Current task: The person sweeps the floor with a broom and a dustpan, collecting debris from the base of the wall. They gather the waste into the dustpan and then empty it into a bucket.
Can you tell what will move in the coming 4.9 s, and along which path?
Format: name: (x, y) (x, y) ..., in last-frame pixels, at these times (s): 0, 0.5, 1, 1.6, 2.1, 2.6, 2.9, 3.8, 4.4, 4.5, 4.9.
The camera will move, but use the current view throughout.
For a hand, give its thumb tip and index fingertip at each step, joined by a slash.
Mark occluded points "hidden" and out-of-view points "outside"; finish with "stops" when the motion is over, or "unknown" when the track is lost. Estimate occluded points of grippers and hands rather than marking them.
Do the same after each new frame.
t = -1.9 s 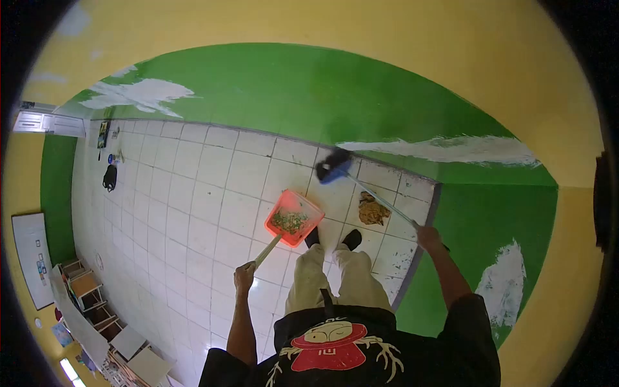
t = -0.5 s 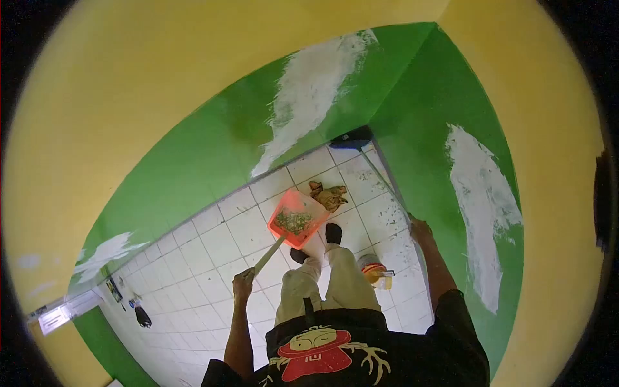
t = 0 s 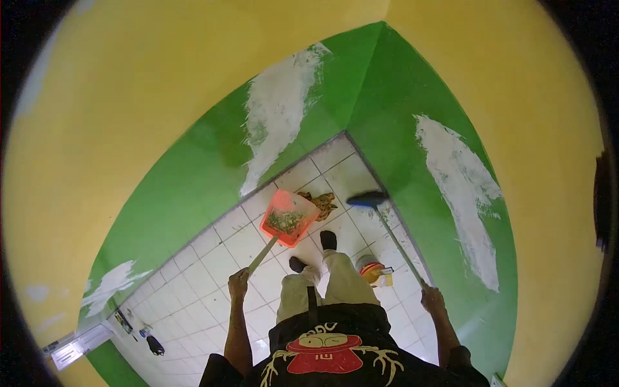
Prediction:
blue broom with black bristles: (389, 230) (370, 214) (375, 245) (387, 288) (381, 312) (399, 311) (416, 319) (427, 319) (427, 321) (428, 322) (408, 285)
orange long-handled dustpan: (286, 222) (288, 230) (286, 251) (298, 255) (331, 245) (363, 253) (381, 258) (402, 236) (410, 235) stops
left hand: (247, 272)/(246, 269) (245, 277)/(245, 275) (242, 287)/(243, 284) (248, 280)/(248, 276) (269, 260)/(268, 258) (301, 261)/(296, 262) (324, 259)/(318, 258) (375, 217)/(369, 213) (394, 216)/(388, 212) (397, 217)/(390, 213) (405, 218)/(397, 210)
right hand: (423, 290)/(423, 277) (404, 264)/(404, 262) (395, 309)/(395, 297) (390, 335)/(393, 326) (382, 333)/(377, 329) (392, 335)/(389, 336) (404, 352)/(402, 355) (407, 330)/(405, 331) (404, 345)/(404, 342) (406, 338)/(404, 338) (378, 309)/(374, 313)

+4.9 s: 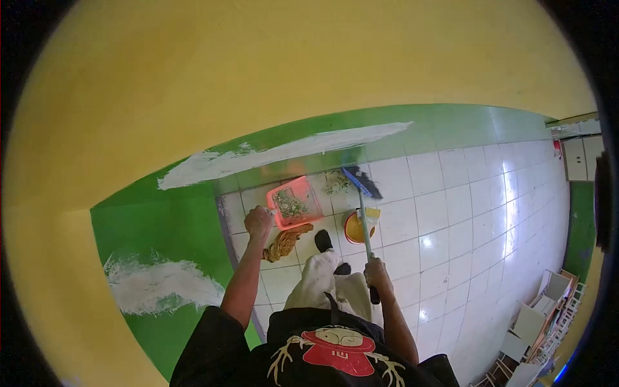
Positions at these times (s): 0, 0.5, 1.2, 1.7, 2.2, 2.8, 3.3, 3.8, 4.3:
blue broom with black bristles: (364, 218) (369, 228) (332, 240) (330, 239) (312, 250) (306, 257) (327, 268) (347, 235) (287, 243)
orange long-handled dustpan: (292, 203) (288, 216) (282, 228) (276, 219) (276, 219) (275, 228) (275, 232) (248, 233) (244, 226)
left hand: (272, 210)/(262, 214) (264, 231)/(258, 228) (263, 233)/(253, 231) (264, 228)/(257, 227) (263, 227)/(254, 227) (258, 233)/(252, 232) (240, 241)/(237, 240) (216, 239)/(214, 237) (221, 227)/(216, 225)
right hand: (368, 264)/(370, 270) (369, 265)/(369, 262) (312, 272)/(316, 273) (315, 281)/(315, 282) (311, 302)/(312, 298) (306, 312)/(310, 303) (320, 310)/(324, 300) (338, 259)/(330, 265) (282, 289)/(275, 291)

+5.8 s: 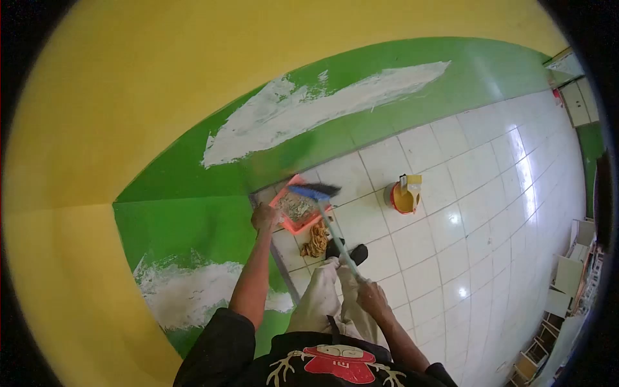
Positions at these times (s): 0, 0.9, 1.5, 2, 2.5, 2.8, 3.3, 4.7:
blue broom with black bristles: (332, 230) (364, 220) (333, 232) (375, 246) (438, 320) (470, 330) (487, 310) (562, 220)
orange long-handled dustpan: (297, 208) (304, 212) (301, 214) (307, 219) (343, 231) (410, 242) (502, 232) (550, 144)
left hand: (275, 211)/(266, 212) (276, 212)/(265, 212) (270, 210)/(264, 213) (255, 231)/(252, 239) (266, 237)/(265, 237) (330, 231)/(328, 228) (492, 189)/(482, 191) (545, 125)/(542, 125)
right hand: (361, 290)/(360, 281) (363, 278)/(366, 272) (350, 281)/(350, 275) (377, 313)/(377, 307) (433, 350)/(433, 352) (455, 357)/(455, 360) (472, 337)/(472, 334) (557, 222)/(556, 222)

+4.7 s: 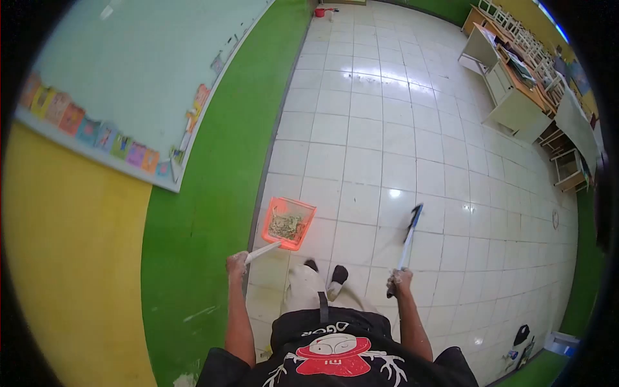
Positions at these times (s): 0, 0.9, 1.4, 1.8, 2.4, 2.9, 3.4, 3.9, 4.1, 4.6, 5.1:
blue broom with black bristles: (407, 245) (405, 110) (360, 65) (395, 50) (346, 15) (343, 13) (338, 15) (327, 17) (325, 15) (295, 52) (315, 23)
orange long-handled dustpan: (287, 226) (289, 112) (300, 78) (306, 63) (311, 51) (312, 43) (312, 42) (310, 57) (311, 63) (319, 71) (314, 54)
left hand: (246, 253)/(246, 255) (259, 125)/(258, 128) (272, 86)/(272, 91) (283, 69)/(283, 73) (294, 56)/(291, 60) (305, 47)/(303, 51) (322, 45)/(321, 50) (329, 67)/(329, 72) (333, 76)/(332, 81) (345, 82)/(344, 87) (330, 65)/(330, 69)
right hand: (394, 269)/(396, 268) (404, 127)/(405, 128) (361, 73)/(361, 73) (394, 58)/(395, 59) (354, 19)/(355, 20) (354, 16)/(353, 17) (359, 9)/(357, 13) (343, 12)/(341, 15) (341, 14)/(337, 15) (309, 44)/(308, 47) (330, 15)/(329, 16)

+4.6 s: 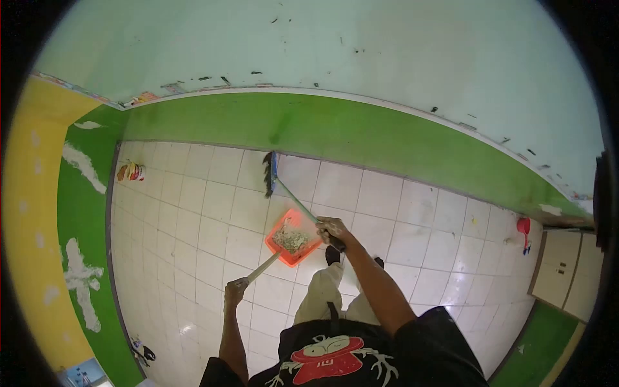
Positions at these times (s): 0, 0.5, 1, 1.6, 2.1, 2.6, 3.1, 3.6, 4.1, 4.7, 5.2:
blue broom with black bristles: (295, 199) (417, 224) (451, 242) (445, 237) (471, 233) (484, 254) (488, 268) (512, 307) (504, 266) (482, 307) (514, 328)
orange long-handled dustpan: (292, 240) (327, 230) (362, 204) (370, 201) (387, 196) (422, 211) (447, 218) (460, 219) (466, 215) (470, 222) (491, 248)
left hand: (247, 279)/(246, 276) (275, 260)/(274, 259) (319, 223)/(316, 218) (326, 207)/(322, 207) (344, 203)/(338, 204) (380, 211)/(375, 211) (413, 210)/(409, 210) (438, 206)/(431, 206) (449, 199)/(442, 199) (461, 200)/(452, 189) (498, 247)/(499, 234)
right hand: (322, 222)/(318, 221) (442, 254)/(438, 252) (467, 282)/(465, 275) (459, 280)/(457, 273) (475, 263)/(473, 260) (486, 285)/(484, 281) (488, 297)/(486, 292) (500, 329)/(499, 329) (495, 284)/(494, 286) (473, 317)/(473, 316) (504, 341)/(501, 340)

